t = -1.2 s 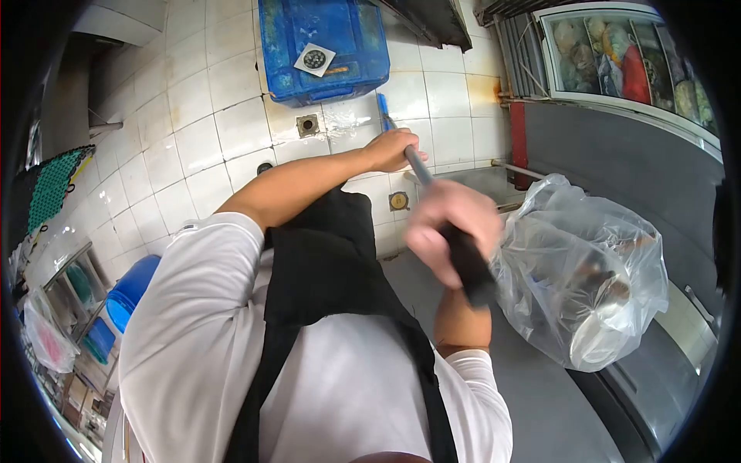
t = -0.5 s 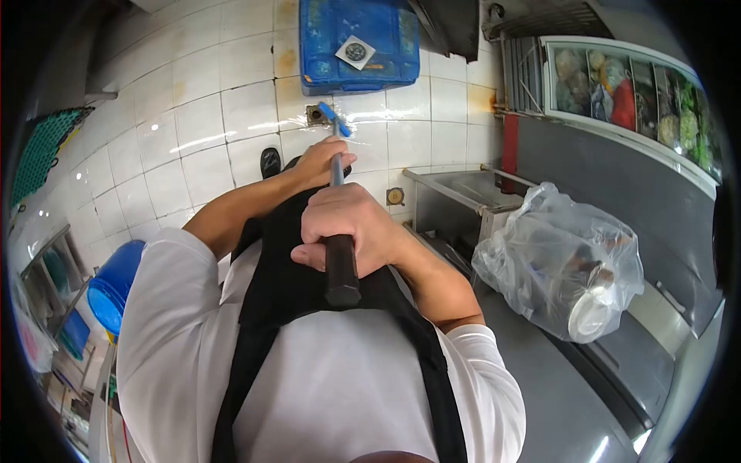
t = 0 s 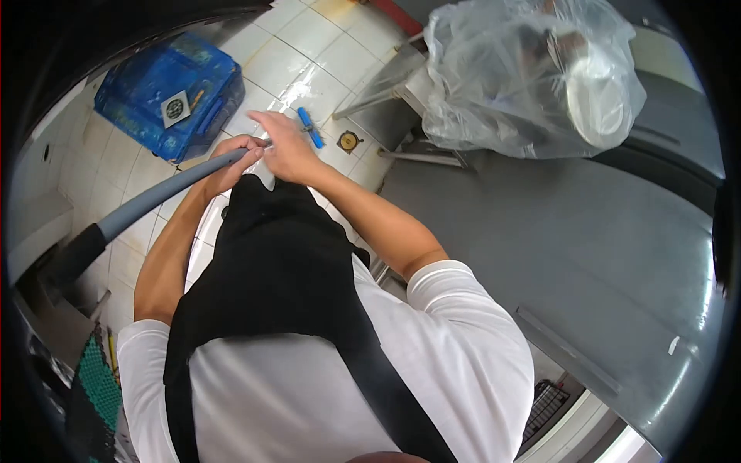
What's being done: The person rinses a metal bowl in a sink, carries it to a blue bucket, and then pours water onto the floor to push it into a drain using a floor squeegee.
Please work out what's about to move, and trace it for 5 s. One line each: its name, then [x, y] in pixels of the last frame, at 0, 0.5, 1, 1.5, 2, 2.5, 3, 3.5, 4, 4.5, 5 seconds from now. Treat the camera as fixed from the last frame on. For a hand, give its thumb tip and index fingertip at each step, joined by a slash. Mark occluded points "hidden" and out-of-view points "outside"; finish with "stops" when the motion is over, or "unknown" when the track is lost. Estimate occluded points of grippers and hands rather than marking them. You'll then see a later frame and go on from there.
long-handled floor squeegee with blue head: [220, 162] [327, 127] [273, 4] outside outside outside outside outside [219, 15] [245, 66] [266, 121]
left hand: [259, 156]/[258, 156] [324, 65]/[312, 78] outside unknown
right hand: [263, 154]/[249, 120] [322, 150]/[328, 147] [272, 54]/[271, 54] [292, 16]/[290, 17] outside outside outside [247, 4]/[241, 7] [224, 51]/[222, 49] [259, 93]/[260, 92] [268, 127]/[270, 127]

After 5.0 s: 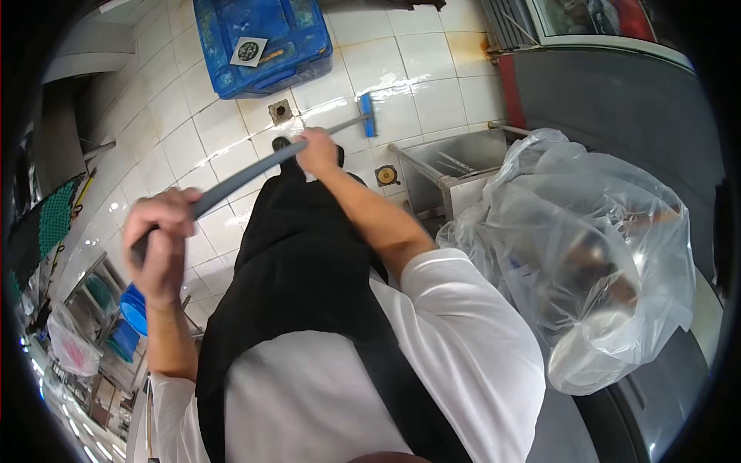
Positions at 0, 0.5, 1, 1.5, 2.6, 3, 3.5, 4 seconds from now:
long-handled floor squeegee with blue head: [276, 159] [209, 187] [172, 224] [127, 196] [88, 299] [87, 294] [58, 272] [58, 296]
left hand: [162, 233]/[182, 212] [107, 297]/[119, 276] [90, 275]/[98, 266] [45, 267]/[52, 253] [84, 319]/[86, 315] [98, 358]/[98, 359] [132, 329]/[135, 331] [164, 311]/[171, 310]
right hand: [299, 141]/[302, 141] [243, 161]/[240, 159] [227, 190]/[235, 189] [179, 156]/[189, 155] [111, 288]/[110, 280] [114, 299]/[111, 296] [77, 278]/[75, 276] [71, 298]/[70, 295]

